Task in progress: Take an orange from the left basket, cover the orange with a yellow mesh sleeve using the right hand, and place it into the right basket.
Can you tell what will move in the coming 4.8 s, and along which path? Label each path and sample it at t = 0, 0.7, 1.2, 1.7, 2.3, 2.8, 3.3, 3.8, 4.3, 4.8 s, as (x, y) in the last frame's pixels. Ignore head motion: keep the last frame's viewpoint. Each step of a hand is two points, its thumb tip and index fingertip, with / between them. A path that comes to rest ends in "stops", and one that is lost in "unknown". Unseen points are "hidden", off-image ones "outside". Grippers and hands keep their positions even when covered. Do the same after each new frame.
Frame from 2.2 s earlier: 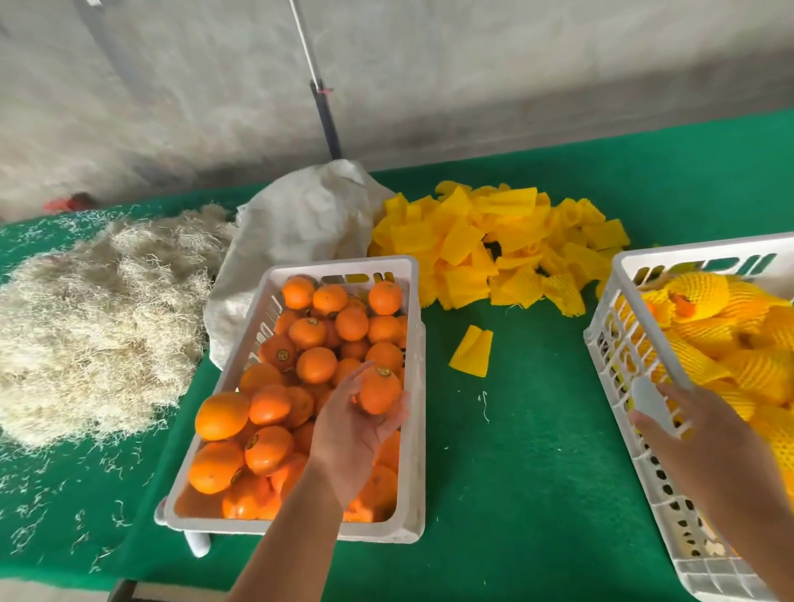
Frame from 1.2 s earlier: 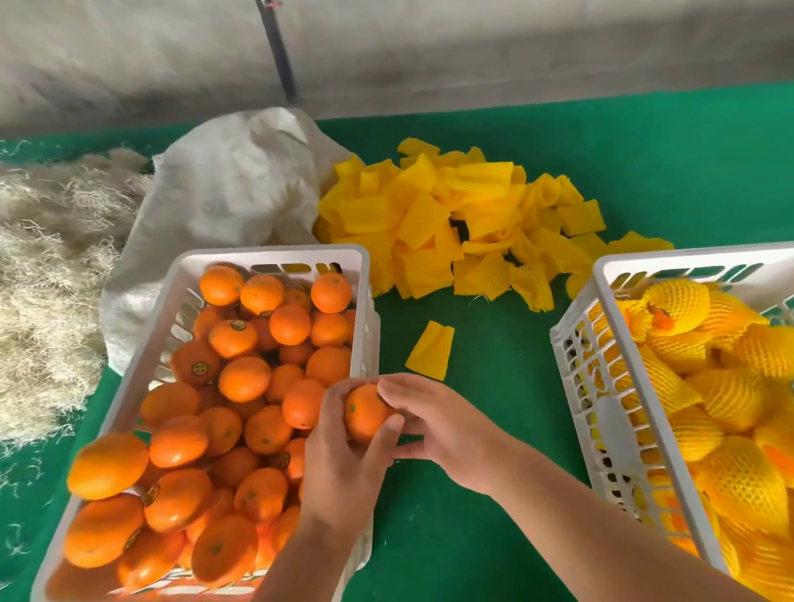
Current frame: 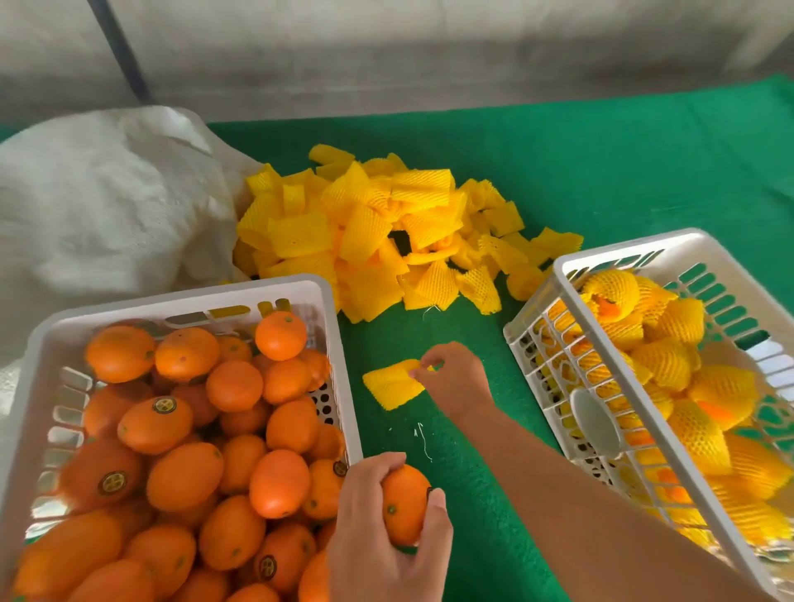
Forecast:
orange: (404, 504) outside outside outside outside outside outside outside outside outside
yellow mesh sleeve: (393, 384) (601, 498) outside outside outside outside hidden outside outside outside
left hand: (455, 503)/(417, 458) outside/(585, 537) outside outside outside/(656, 542) outside unknown
right hand: (411, 369)/(420, 371) (630, 478)/(616, 452) outside outside/(787, 549) outside outside unknown

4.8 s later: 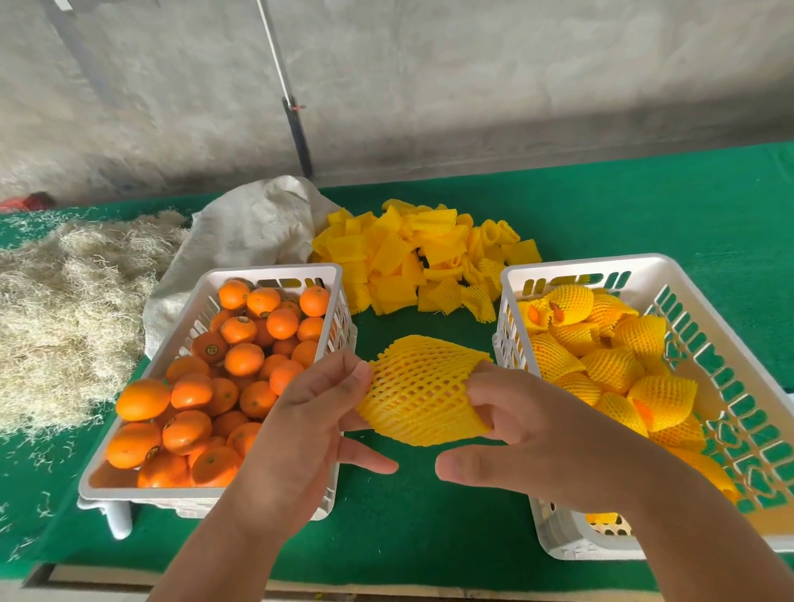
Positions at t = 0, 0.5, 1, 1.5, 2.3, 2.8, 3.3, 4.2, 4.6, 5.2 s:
orange: (419, 391) (423, 384) (421, 378) (434, 383) (437, 378) (439, 383) (446, 403) (659, 430) (667, 436) (666, 402)
yellow mesh sleeve: (424, 391) (428, 384) (424, 378) (438, 383) (443, 379) (445, 383) (447, 404) (660, 427) (667, 433) (665, 400)
left hand: (367, 371)/(384, 387) (374, 372)/(392, 386) (368, 367)/(391, 373) (379, 370)/(394, 383) (381, 373)/(385, 398) (406, 384)/(397, 404) (433, 398)/(386, 362) (334, 399)/(303, 374) (329, 425)/(302, 421) (339, 416)/(321, 417)
right hand: (436, 461)/(446, 430) (424, 427)/(456, 429) (452, 354)/(445, 396) (450, 381)/(447, 366) (499, 384)/(508, 366) (439, 407)/(501, 327) (444, 411)/(454, 367) (649, 452)/(685, 418) (653, 450)/(678, 418) (490, 385)/(487, 371)

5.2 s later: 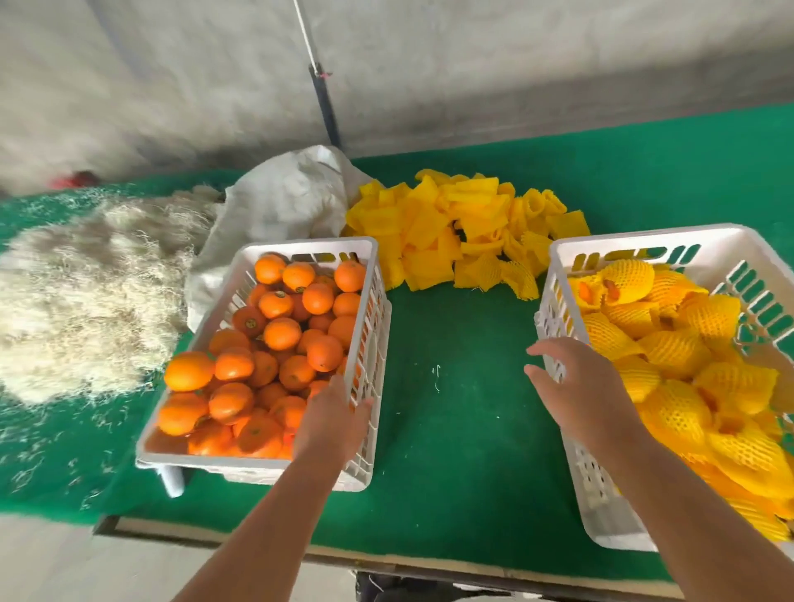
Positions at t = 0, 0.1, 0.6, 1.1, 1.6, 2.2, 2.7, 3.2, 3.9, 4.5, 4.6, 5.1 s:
orange: (190, 370) (190, 370) (190, 370) (176, 372) (307, 329) (384, 325) (388, 326) (389, 328) (383, 311) (423, 344) (429, 354) (433, 386)
yellow mesh sleeve: (520, 281) (520, 281) (520, 281) (520, 281) (520, 281) (520, 281) (520, 281) (497, 273) (452, 322) (477, 329) (480, 342) (497, 365)
left hand: (371, 394)/(353, 394) (367, 391)/(349, 397) (246, 357)/(218, 339) (241, 383)/(199, 357) (317, 323)/(321, 318) (409, 338)/(389, 310) (412, 339)/(392, 313) (414, 343)/(396, 319) (401, 310)/(395, 301) (417, 322)/(441, 310) (424, 332)/(441, 315) (426, 353)/(452, 355)
right hand: (531, 366)/(529, 351) (525, 370)/(522, 356) (526, 362)/(522, 352) (524, 362)/(522, 359) (521, 366)/(518, 362) (520, 373)/(518, 368) (469, 299)/(478, 292) (479, 286)/(489, 290) (487, 328)/(470, 296) (510, 365)/(507, 326) (508, 367)/(513, 327) (536, 373)/(521, 353)

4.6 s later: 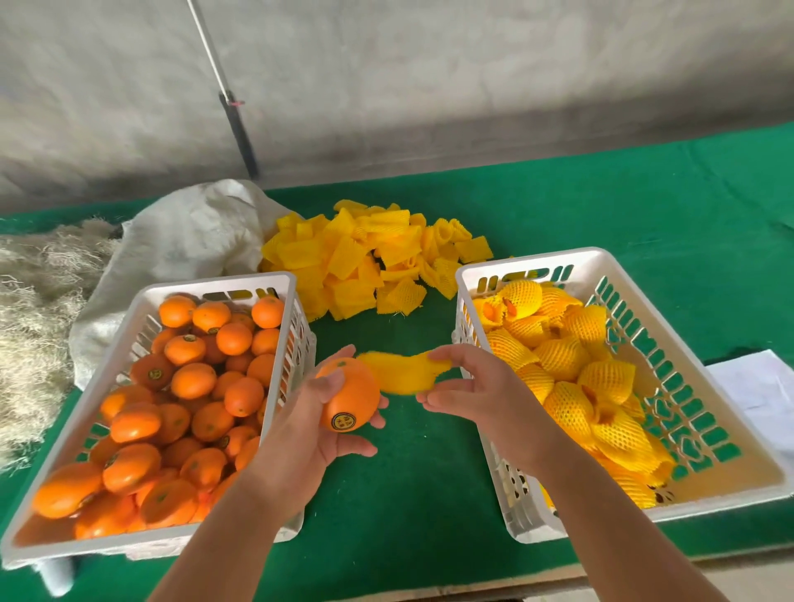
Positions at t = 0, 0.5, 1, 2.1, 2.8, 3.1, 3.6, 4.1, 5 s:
orange: (347, 393) (352, 428) (384, 479) (368, 499) (363, 485) (342, 474) (348, 476) (338, 445) (384, 446)
yellow mesh sleeve: (402, 371) (418, 396) (438, 423) (433, 436) (429, 453) (419, 445) (422, 465) (452, 448) (443, 447)
left hand: (342, 373)/(361, 351) (342, 394)/(373, 390) (381, 442)/(409, 440) (368, 476)/(397, 438) (342, 435)/(391, 443) (324, 420)/(373, 435) (331, 426)/(383, 448) (319, 410)/(370, 411) (373, 432)/(388, 406)
right hand: (425, 394)/(428, 356) (451, 397)/(437, 379) (472, 413)/(459, 389) (457, 442)/(449, 430) (453, 449)/(482, 493) (445, 460)/(438, 468) (437, 460)/(443, 479) (440, 472)/(440, 426) (420, 476)/(424, 426)

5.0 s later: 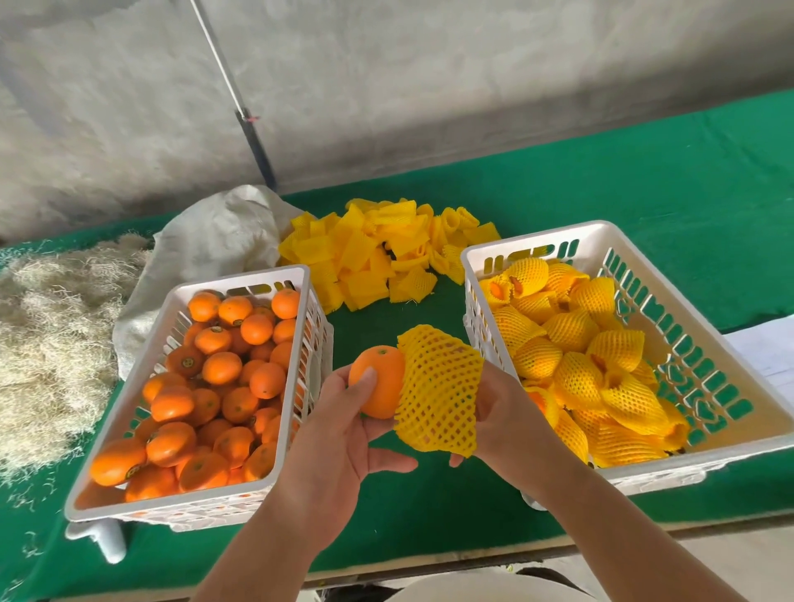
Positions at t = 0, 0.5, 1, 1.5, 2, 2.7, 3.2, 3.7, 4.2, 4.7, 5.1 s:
orange: (380, 381) (401, 388) (401, 398) (421, 413) (418, 409) (411, 406) (417, 408) (402, 408) (431, 418) (518, 394) (585, 416)
yellow mesh sleeve: (438, 390) (444, 391) (436, 403) (432, 417) (427, 411) (420, 407) (430, 408) (406, 407) (431, 412) (518, 392) (585, 414)
left hand: (372, 376)/(389, 361) (394, 377)/(399, 365) (398, 385)/(400, 370) (390, 390)/(411, 371) (403, 402)/(396, 372) (390, 399)/(374, 367) (438, 449)/(430, 367) (411, 392)/(404, 379) (421, 391)/(429, 395) (498, 402)/(495, 375) (396, 395)/(403, 388)
right hand: (418, 415)/(420, 371) (422, 416)/(426, 371) (423, 420)/(422, 400) (415, 430)/(420, 383) (420, 426)/(429, 387) (423, 420)/(423, 378) (426, 414)/(420, 386) (444, 389)/(461, 338) (441, 386)/(429, 394) (509, 374)/(510, 362) (571, 446)/(592, 391)

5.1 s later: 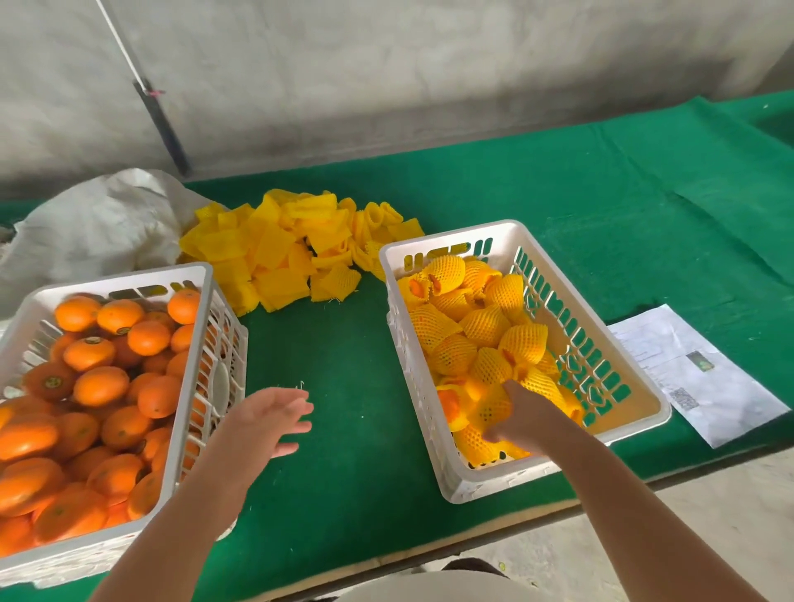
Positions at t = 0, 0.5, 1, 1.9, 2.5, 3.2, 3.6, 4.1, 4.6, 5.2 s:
orange: (71, 515) (71, 515) (71, 515) (57, 493) (104, 416) (154, 316) (219, 327) (233, 333) (241, 341) (223, 321)
yellow mesh sleeve: (328, 233) (328, 233) (328, 233) (328, 233) (328, 233) (328, 233) (328, 233) (320, 229) (310, 255) (302, 326)
left hand: (302, 405)/(310, 397) (283, 421)/(290, 413) (165, 442)/(152, 445) (83, 509)/(102, 485) (123, 408)/(118, 393) (205, 328)/(176, 309) (260, 349)/(237, 321) (257, 362)/(251, 347) (296, 369)/(275, 338) (256, 345)/(233, 315)
right hand: (480, 439)/(501, 383) (493, 420)/(495, 384) (397, 354)/(417, 327) (365, 328)/(380, 308) (359, 325)/(378, 312) (358, 325)/(377, 313) (335, 314)/(343, 302) (305, 249)/(303, 233) (314, 247)/(324, 248) (311, 312)/(321, 307)

